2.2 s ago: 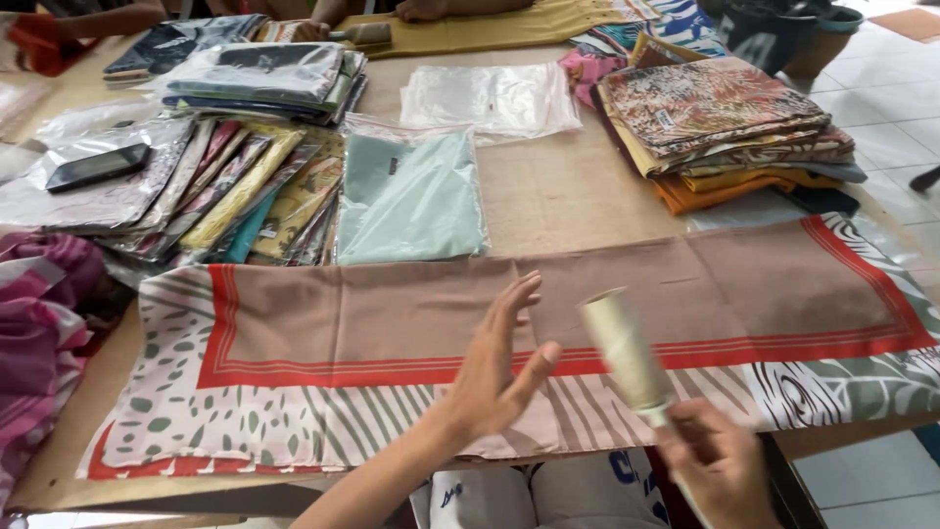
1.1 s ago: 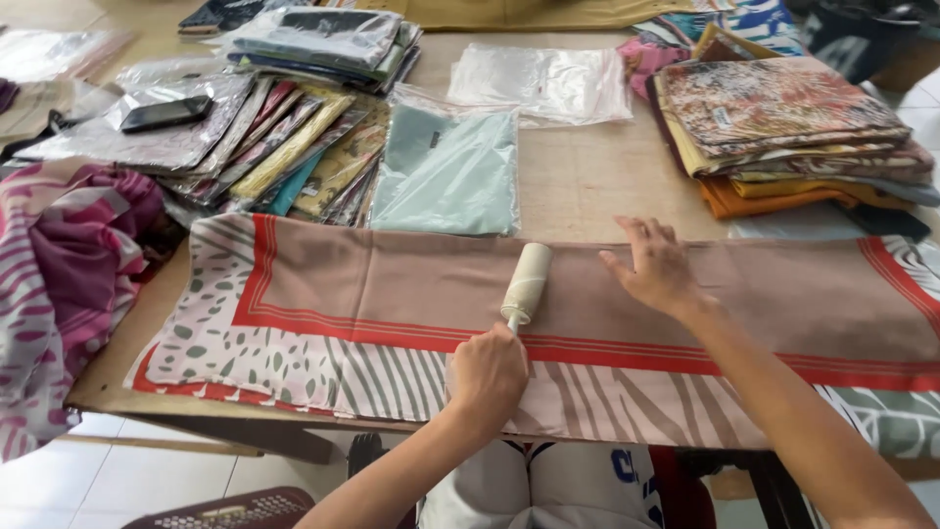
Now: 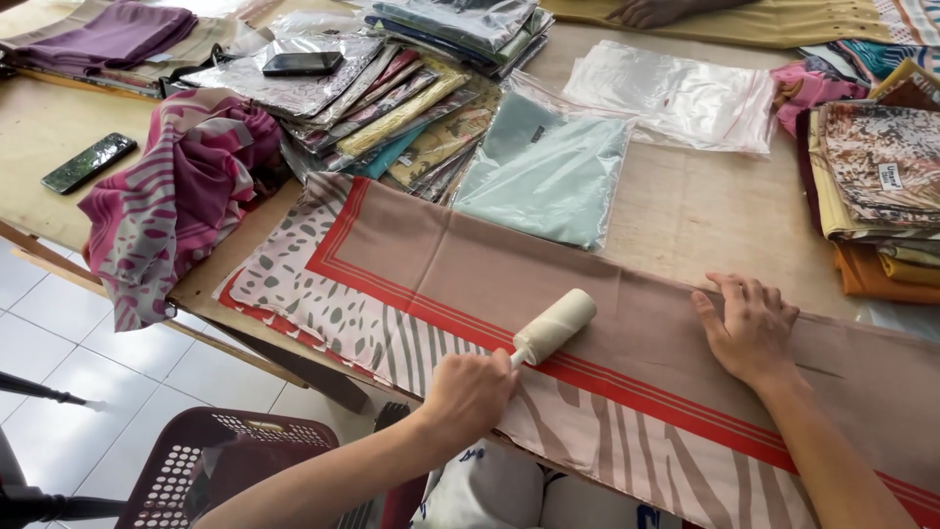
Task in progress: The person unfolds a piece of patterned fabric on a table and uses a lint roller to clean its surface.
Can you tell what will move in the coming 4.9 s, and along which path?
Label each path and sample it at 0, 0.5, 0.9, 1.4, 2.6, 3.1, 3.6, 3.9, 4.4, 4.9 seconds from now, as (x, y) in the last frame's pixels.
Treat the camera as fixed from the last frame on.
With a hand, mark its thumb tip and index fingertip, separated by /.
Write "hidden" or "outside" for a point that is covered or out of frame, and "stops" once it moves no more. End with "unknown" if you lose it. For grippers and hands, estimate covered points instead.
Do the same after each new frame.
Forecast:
cream lint roller with white handle: (549, 331) (271, 235) (511, 348) (229, 281) (429, 316) (415, 311) (364, 267) (582, 356) (238, 249) (625, 314)
left hand: (503, 363)/(486, 372) (279, 282)/(260, 302) (453, 403)/(434, 410) (225, 339)/(216, 354) (385, 416)/(377, 419) (378, 395)/(370, 406) (329, 358)/(338, 371) (519, 395)/(496, 409) (248, 300)/(233, 325) (567, 362)/(559, 376)

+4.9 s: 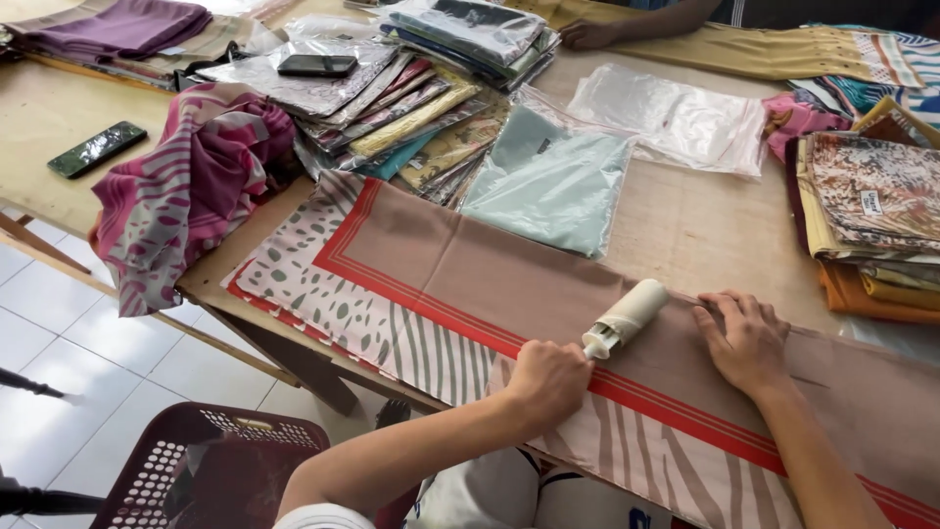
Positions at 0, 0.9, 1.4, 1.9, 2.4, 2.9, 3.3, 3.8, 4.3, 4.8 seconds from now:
cream lint roller with white handle: (624, 319) (363, 229) (319, 246) (411, 314) (209, 276) (487, 312) (398, 263) (303, 252) (248, 314) (298, 287)
left hand: (567, 364)/(558, 377) (345, 310)/(328, 330) (300, 322)/(287, 338) (367, 391)/(340, 416) (217, 338)/(203, 379) (428, 391)/(405, 414) (399, 324)/(403, 352) (256, 256)/(255, 263) (273, 238)/(257, 226) (262, 227)/(251, 210)
right hand: (698, 311)/(701, 299) (695, 313)/(702, 300) (694, 314)/(701, 301) (696, 314)/(703, 302) (694, 313)/(702, 301) (581, 309)/(576, 257) (411, 328)/(394, 306) (348, 289)/(349, 275) (321, 327)/(296, 309) (368, 318)/(345, 296)

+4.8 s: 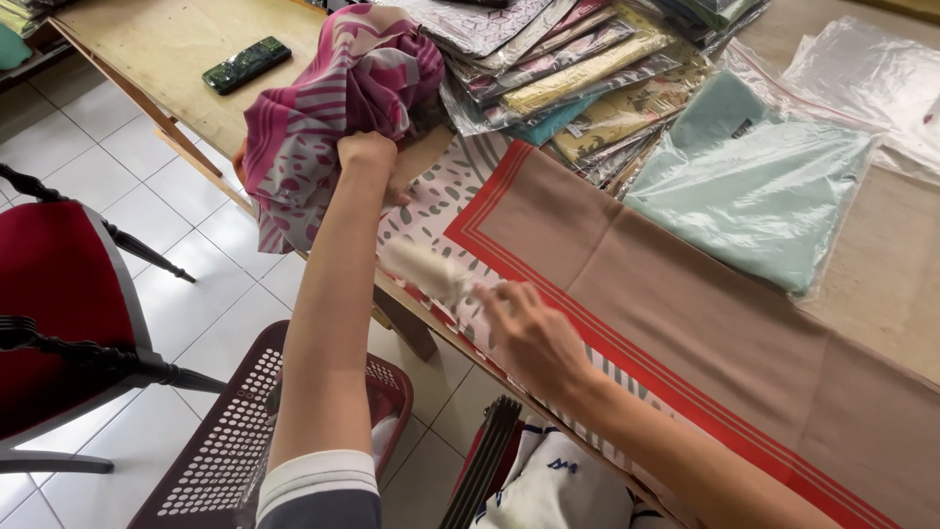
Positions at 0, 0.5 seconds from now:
cream lint roller with white handle: (430, 273) (460, 315)
right hand: (498, 323)/(479, 295) (530, 369)/(513, 342)

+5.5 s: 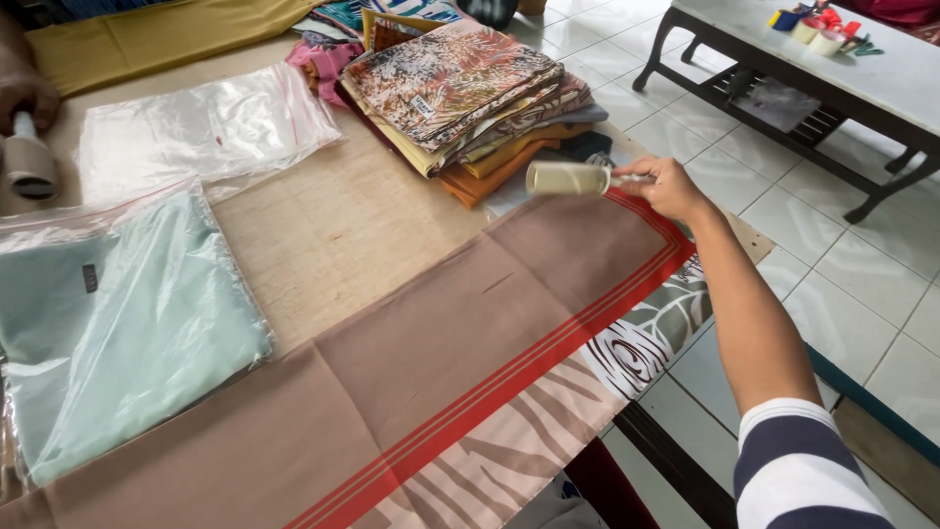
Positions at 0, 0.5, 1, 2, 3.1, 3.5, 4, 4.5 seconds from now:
cream lint roller with white handle: (574, 179) (524, 197) (455, 240) (165, 415) outside outside outside outside
right hand: (618, 190)/(611, 175) (570, 201)/(559, 189) (503, 233)/(487, 222) (247, 370)/(209, 372) outside outside outside (113, 506)/(120, 503)

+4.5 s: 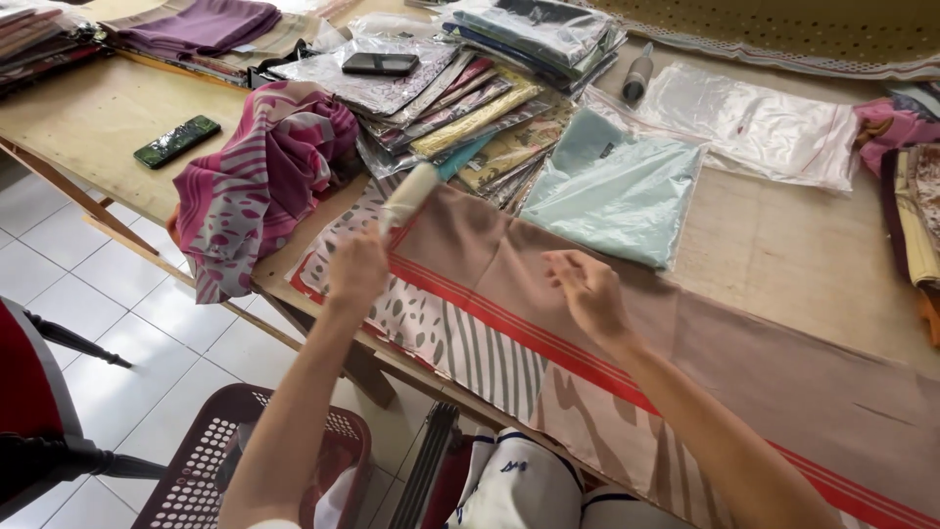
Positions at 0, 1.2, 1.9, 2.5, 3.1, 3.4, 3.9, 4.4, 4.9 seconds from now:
cream lint roller with white handle: (405, 200) (333, 275) (449, 290) (326, 279) (400, 198) (381, 299) (443, 244) (523, 199) (503, 304)
left hand: (387, 248)/(373, 250) (304, 312)/(290, 330) (460, 355)/(490, 342) (363, 324)/(341, 301) (361, 325)/(343, 300) (375, 318)/(341, 304) (366, 331)/(332, 299) (414, 355)/(372, 318) (460, 382)/(412, 325)
right hand: (550, 256)/(540, 259) (586, 267)/(569, 271) (465, 349)/(446, 347) (373, 302)/(374, 290) (437, 224)/(441, 220) (432, 321)/(427, 309) (492, 277)/(494, 266) (550, 235)/(552, 226) (556, 321)/(547, 290)

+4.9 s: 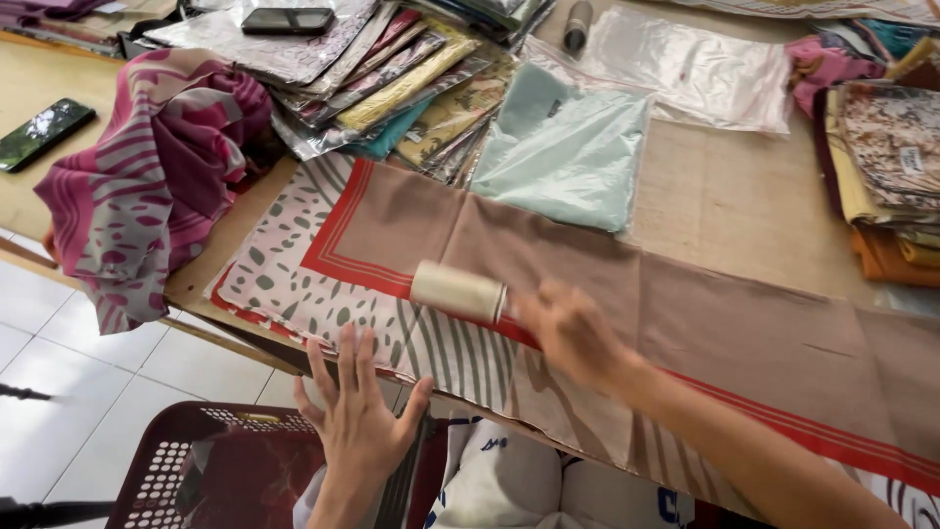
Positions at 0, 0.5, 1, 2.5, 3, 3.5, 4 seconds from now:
cream lint roller with white handle: (464, 294) (497, 383) (584, 244) (718, 292) (779, 316) (856, 490) (931, 329)
left hand: (428, 384)/(367, 330) (483, 407)/(406, 337) (495, 427)/(450, 357) outside outside outside outside/(906, 497)
right hand: (523, 305)/(510, 273) (566, 402)/(559, 386) (641, 285)/(629, 277) (780, 337)/(767, 331) (856, 369)/(844, 345) outside outside

